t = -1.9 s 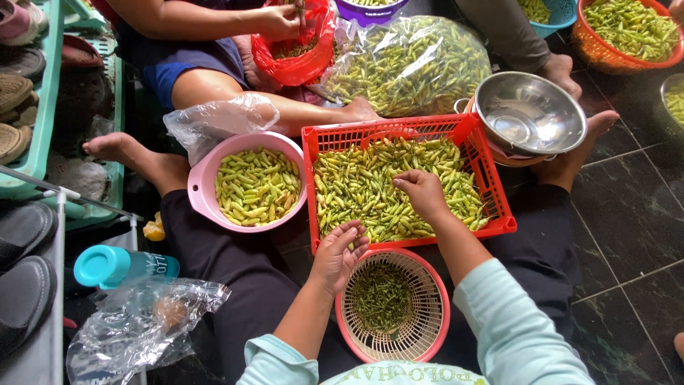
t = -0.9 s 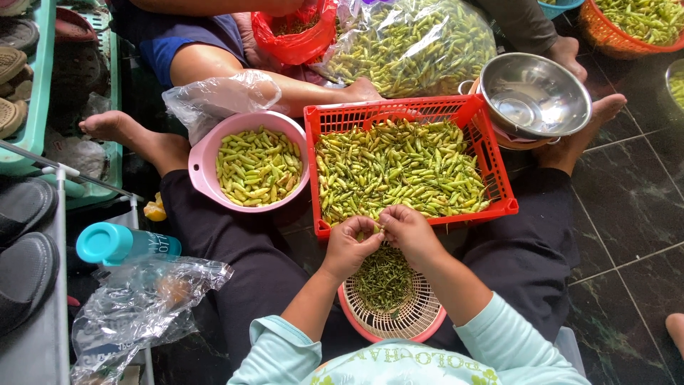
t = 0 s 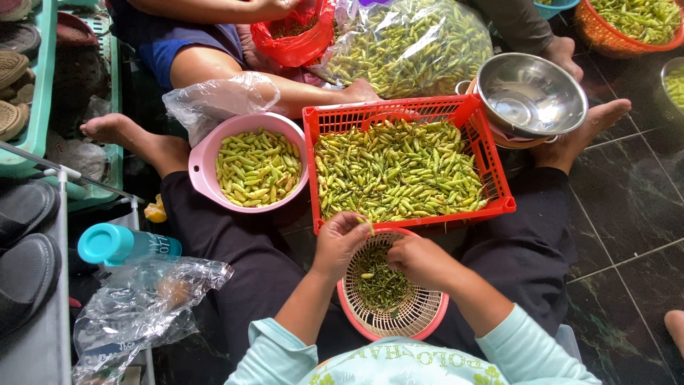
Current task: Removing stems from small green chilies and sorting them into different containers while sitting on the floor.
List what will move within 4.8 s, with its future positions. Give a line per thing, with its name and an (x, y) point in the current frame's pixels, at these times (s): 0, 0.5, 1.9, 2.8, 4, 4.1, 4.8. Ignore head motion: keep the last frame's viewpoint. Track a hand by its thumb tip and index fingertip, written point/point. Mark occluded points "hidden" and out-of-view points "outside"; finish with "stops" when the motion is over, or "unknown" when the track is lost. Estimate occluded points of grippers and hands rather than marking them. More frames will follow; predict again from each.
small green chili: (370, 226) (336, 227) hidden hidden hidden hidden hidden
small green chili: hidden hidden (401, 177) (360, 282) (373, 269) (373, 269) hidden
small green chili: hidden hidden hidden hidden (401, 191) (401, 191) (382, 261)
left hand: (370, 226)/(364, 217) (330, 217)/(333, 212) (381, 225)/(378, 211) (362, 268)/(365, 260) (375, 251)/(378, 247) (377, 251)/(379, 248) (374, 255)/(374, 256)
right hand: (391, 266)/(394, 267) (369, 275)/(371, 267) (403, 183)/(404, 180) (395, 193)/(385, 186) (404, 195)/(401, 190) (402, 194)/(400, 191) (394, 267)/(392, 268)

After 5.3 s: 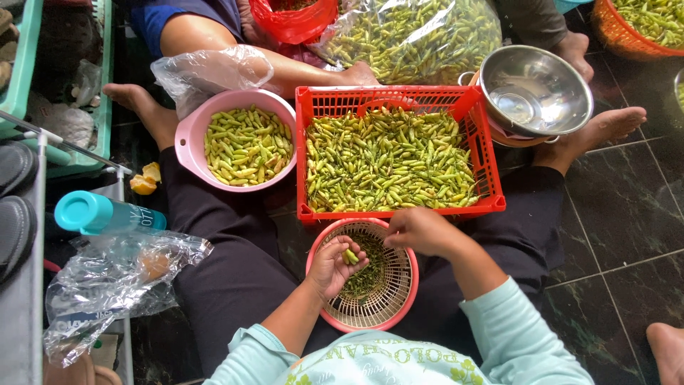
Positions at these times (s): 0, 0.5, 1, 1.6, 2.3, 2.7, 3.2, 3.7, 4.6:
small green chili: hidden hidden hidden hidden hidden (356, 239) (326, 234) hidden hidden
left hand: (346, 244)/(347, 240) (350, 240)/(353, 242) (354, 241)/(354, 237) (354, 253)/(352, 252) (316, 190)/(312, 178) (352, 235)/(352, 233) (320, 227)/(322, 222) (351, 230)/(349, 225) (326, 225)/(333, 226)
right hand: (390, 244)/(388, 239) (407, 188)/(404, 187) (403, 186)/(402, 184) (374, 253)/(378, 255) (413, 182)/(411, 179) (366, 250)/(366, 247) (381, 210)/(382, 215) (389, 187)/(392, 186) (390, 184)/(385, 180)

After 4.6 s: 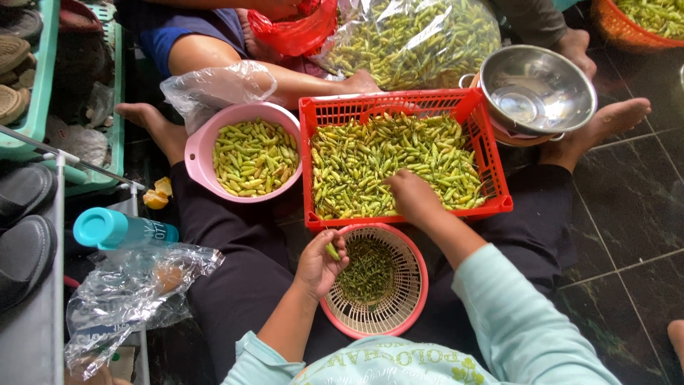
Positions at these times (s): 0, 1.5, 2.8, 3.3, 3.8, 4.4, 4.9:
left hand: (330, 233)/(337, 234) (265, 150)/(232, 132) (318, 232)/(316, 225) (280, 199)/(271, 183) (287, 210)/(280, 199) (289, 213)/(284, 203) (289, 214)/(285, 205)
right hand: (392, 189)/(386, 186) (402, 173)/(405, 172) (381, 281)/(378, 278) (394, 178)/(396, 172) (393, 173)/(395, 174) (392, 175)/(395, 175) (405, 167)/(404, 166)

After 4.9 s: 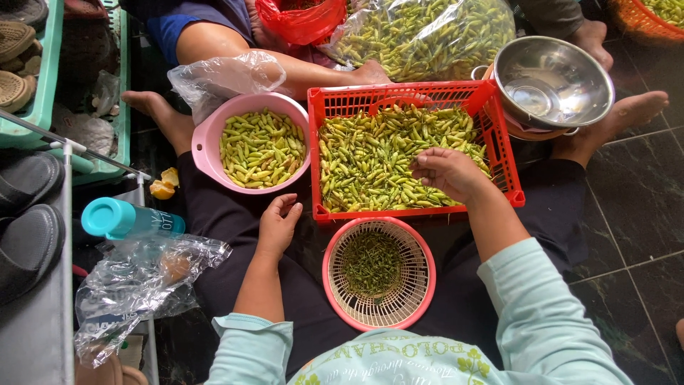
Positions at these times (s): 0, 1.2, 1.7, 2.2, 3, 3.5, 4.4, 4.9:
small bunch of green chilies: hidden hidden (363, 249) (375, 265) (360, 259) (336, 251) (350, 253) (358, 255)
small green chili: hidden hidden hidden hidden hidden hidden (389, 226) (360, 247)
left hand: (301, 206)/(297, 197) (345, 226)/(340, 210) (372, 253)/(368, 244) (384, 270)/(380, 260) (364, 259)/(367, 247) (329, 237)/(337, 243) (353, 235)/(355, 223) (348, 241)/(363, 237)
right hand: (421, 160)/(420, 159) (401, 171)/(410, 165) (378, 259)/(376, 253) (385, 267)/(389, 270) (379, 276)/(376, 280) (390, 203)/(384, 198) (381, 210)/(377, 207) (362, 263)/(358, 250)

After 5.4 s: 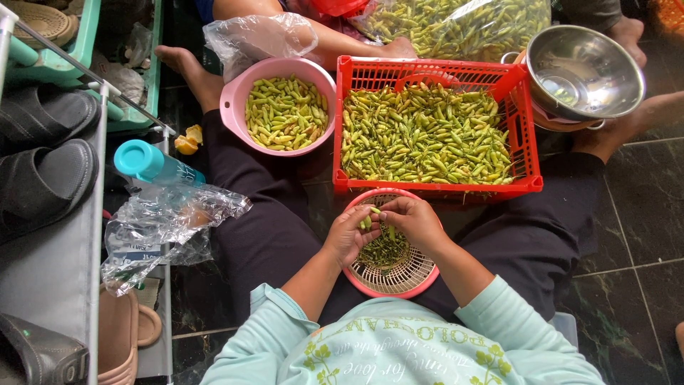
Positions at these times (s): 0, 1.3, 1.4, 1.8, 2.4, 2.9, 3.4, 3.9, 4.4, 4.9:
small bunch of green chilies: (366, 221) (372, 226) (371, 226) (371, 226) (366, 216) (365, 219) (298, 138) hidden hidden hidden
small green chili: hidden hidden hidden hidden hidden hidden hidden hidden (382, 230) (364, 212)
left hand: (367, 206)/(372, 205) (393, 231)/(385, 227) (389, 231)/(382, 228) (387, 237)/(381, 229) (362, 206)/(368, 201) (373, 213)/(374, 210) (286, 122)/(293, 118) (373, 181)/(371, 169) (385, 240)/(384, 233) (366, 207)/(371, 201)
right hand: (381, 217)/(381, 211) (386, 210)/(385, 207) (402, 203)/(399, 200) (388, 223)/(389, 225) (379, 232)/(375, 224) (372, 233)/(374, 237) (394, 226)/(394, 221) (429, 161)/(430, 160) (390, 231)/(390, 229) (423, 183)/(421, 182)

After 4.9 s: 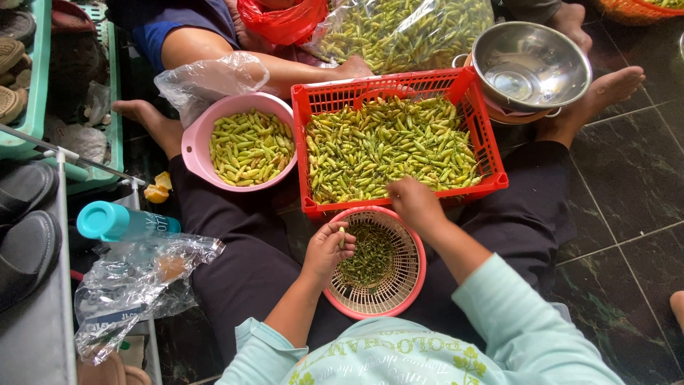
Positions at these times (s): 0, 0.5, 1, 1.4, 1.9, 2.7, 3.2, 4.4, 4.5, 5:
small green chili: hidden (359, 214) (348, 237) (349, 253) (352, 246) (354, 246) (359, 247) (357, 249) stops
left hand: (342, 232)/(346, 225) (355, 231)/(351, 225) (341, 228)/(343, 227) (350, 235)/(357, 233) (354, 230)/(358, 226) (355, 230)/(361, 225) (360, 231)/(367, 228) (358, 232)/(364, 230) (357, 233)/(364, 230) (356, 232)/(361, 225)
right hand: (394, 199)/(392, 198) (371, 217)/(373, 214) (375, 256)/(383, 257) (435, 115)/(449, 106) (399, 119)/(408, 119) (420, 123)/(419, 116) (378, 157)/(377, 149) (382, 118)/(380, 116) (382, 121)/(382, 118) (387, 148)/(388, 149)

